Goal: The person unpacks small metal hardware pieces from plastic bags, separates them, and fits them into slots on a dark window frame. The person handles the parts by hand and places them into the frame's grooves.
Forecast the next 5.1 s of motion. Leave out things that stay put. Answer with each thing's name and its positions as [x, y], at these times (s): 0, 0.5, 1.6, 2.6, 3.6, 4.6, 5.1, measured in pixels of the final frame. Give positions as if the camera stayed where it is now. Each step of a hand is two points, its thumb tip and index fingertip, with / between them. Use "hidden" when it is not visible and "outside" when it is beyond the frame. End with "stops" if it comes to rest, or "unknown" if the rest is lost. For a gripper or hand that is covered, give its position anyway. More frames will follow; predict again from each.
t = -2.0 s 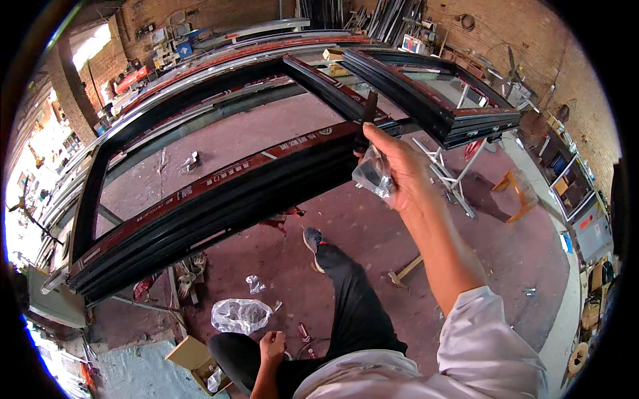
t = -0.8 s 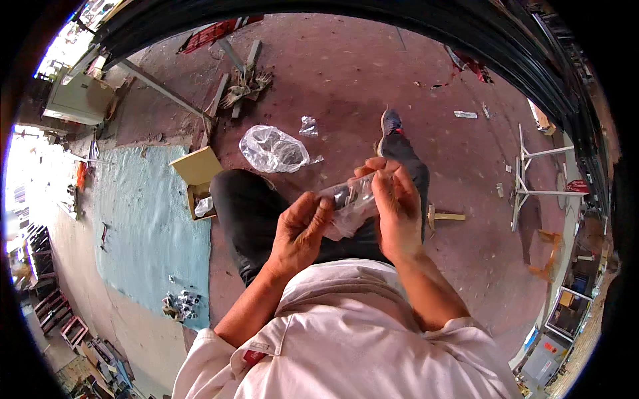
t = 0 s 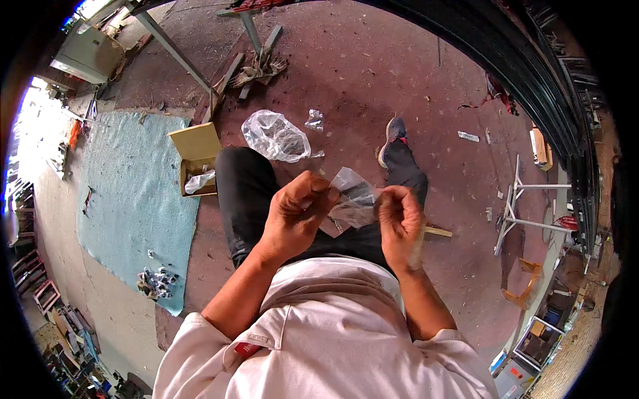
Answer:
small clear plastic bag: [352, 199] [343, 218] [327, 210] [322, 194] [312, 191] [315, 202] [306, 194]
left hand: [335, 199]/[332, 198] [331, 221]/[334, 210] [313, 222]/[317, 209] [311, 215]/[315, 206] [288, 196]/[294, 189] [301, 205]/[306, 201] [310, 202]/[286, 197]
right hand: [380, 199]/[380, 196] [360, 214]/[358, 205] [334, 208]/[329, 202] [339, 184]/[340, 187] [413, 147]/[417, 131] [330, 211]/[330, 199] [335, 208]/[329, 200]

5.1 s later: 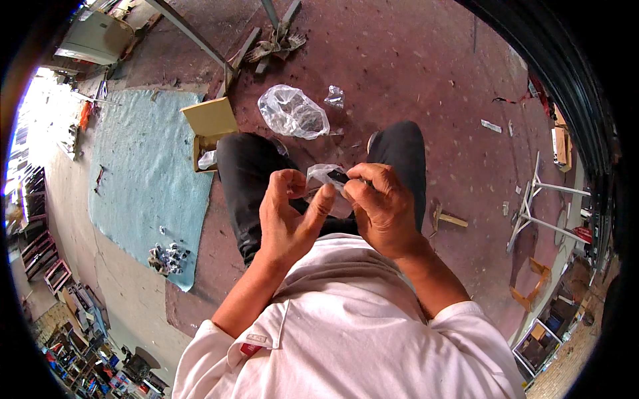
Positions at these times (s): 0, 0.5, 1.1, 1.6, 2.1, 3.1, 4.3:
small clear plastic bag: [326, 179] [329, 171] [325, 176] [334, 172] [340, 181] [335, 190] [317, 179]
bunch of small metal hardware pieces: hidden hidden hidden hidden [341, 189] [332, 187] [319, 185]
left hand: [329, 188]/[302, 180] [337, 187]/[331, 203] [334, 193]/[325, 204] [337, 197]/[324, 205] [336, 203]/[325, 213] [316, 187]/[316, 200] [290, 164]/[317, 156]
right hand: [356, 196]/[350, 188] [349, 196]/[346, 189] [344, 199]/[348, 184] [346, 190]/[353, 190] [356, 187]/[364, 187] [361, 175]/[357, 178] [340, 199]/[345, 195]

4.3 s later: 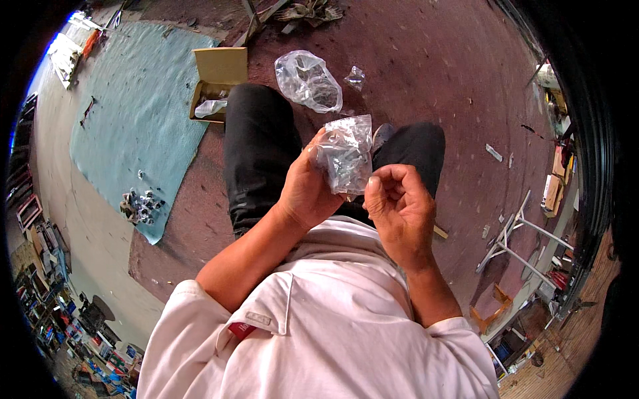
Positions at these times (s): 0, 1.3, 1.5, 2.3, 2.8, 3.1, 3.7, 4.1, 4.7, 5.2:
small clear plastic bag: [347, 155] [349, 158] [348, 162] [363, 181] [365, 180] [370, 181] [363, 189] [362, 194] [368, 197] [370, 200]
bunch of small metal hardware pieces: [344, 162] [345, 160] [346, 158] hidden hidden hidden [363, 160] [363, 161] [352, 154] [350, 152]
left hand: [319, 131]/[351, 130] [326, 135]/[350, 132] [326, 137]/[347, 131] [337, 141]/[361, 151] [343, 141]/[366, 152] [347, 141]/[370, 153] [352, 145]/[370, 160] [349, 142]/[368, 157] [338, 134]/[364, 144] [335, 130]/[361, 139]
right hand: [369, 182]/[374, 179] [364, 190]/[371, 190] [360, 195]/[368, 191] [370, 181]/[377, 186] [373, 181]/[379, 186] [376, 177]/[382, 185] [368, 190]/[376, 192] [363, 204]/[375, 204] [372, 210]/[382, 206] [373, 219]/[384, 211]

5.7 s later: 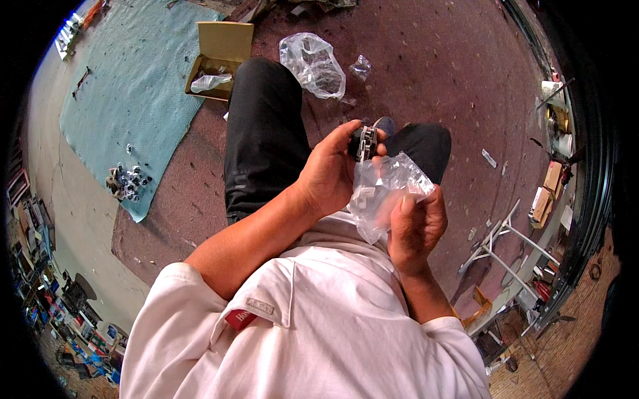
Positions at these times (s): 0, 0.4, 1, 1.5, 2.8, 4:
small clear plastic bag: [386, 195] [380, 185] [370, 174] [374, 165] [397, 168] [358, 35]
bunch of small metal hardware pieces: [364, 146] [368, 149] [363, 152] [361, 145] [352, 161] [351, 158]
right hand: [396, 203]/[403, 203] [397, 183]/[398, 188] [364, 204]/[378, 188] [357, 196]/[369, 198] [406, 196]/[403, 189] [438, 171]/[432, 162]

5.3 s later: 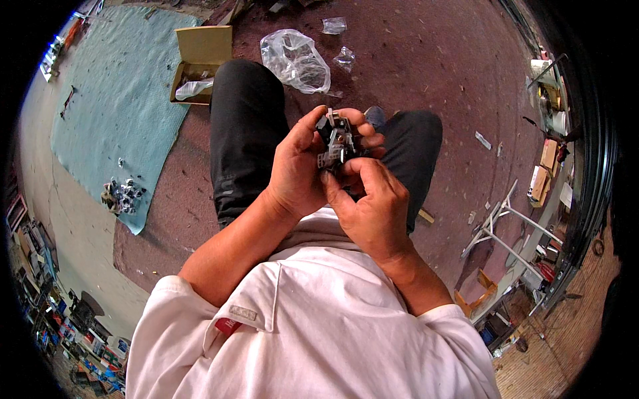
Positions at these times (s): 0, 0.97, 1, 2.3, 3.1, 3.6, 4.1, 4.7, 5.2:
bunch of small metal hardware pieces: [337, 142] [334, 146] [335, 147] [341, 179] [327, 162] [324, 156] stops
small black hardware piece: [324, 129] [326, 131] [327, 133] [361, 155] [405, 155] hidden hidden hidden hidden
left hand: [318, 108]/[358, 116] [321, 113]/[358, 120] [323, 113]/[360, 122] [340, 137]/[364, 143] [319, 125]/[359, 133] [311, 117]/[358, 120] [308, 112]/[361, 119] stops
right hand: [332, 177]/[348, 172] [375, 153]/[376, 139] [366, 149]/[373, 133] [352, 160]/[366, 153] [430, 142]/[410, 136] [374, 151]/[367, 149] [342, 165]/[354, 162] [351, 158]/[363, 152] [341, 175]/[346, 149]

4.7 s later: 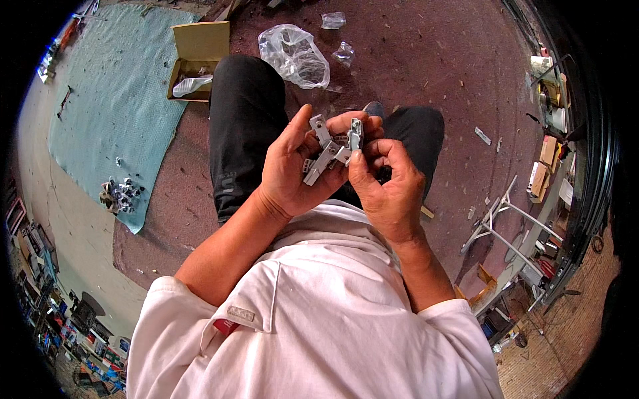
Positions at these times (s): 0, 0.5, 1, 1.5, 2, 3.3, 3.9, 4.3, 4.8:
bunch of small metal hardware pieces: [329, 151] [329, 152] [326, 152] [328, 150] [329, 150] [322, 177] [321, 176] [321, 180] [323, 185]
small silver metal fitting: [342, 155] [341, 157] [340, 164] [383, 171] [385, 165] hidden hidden hidden hidden
left hand: [309, 107]/[365, 112] [308, 107]/[365, 112] [304, 106]/[365, 112] [303, 104]/[365, 111] [307, 104]/[368, 116] [327, 122]/[369, 140] [328, 122]/[368, 140] [326, 126]/[364, 142] [333, 138]/[366, 155]
right hand: [354, 155]/[367, 149] [344, 172]/[349, 146] [341, 171]/[348, 160] [401, 154]/[389, 165] [392, 149]/[374, 143] [332, 170]/[332, 161] [331, 167]/[333, 158] [327, 172]/[329, 162] [328, 179]/[331, 172]

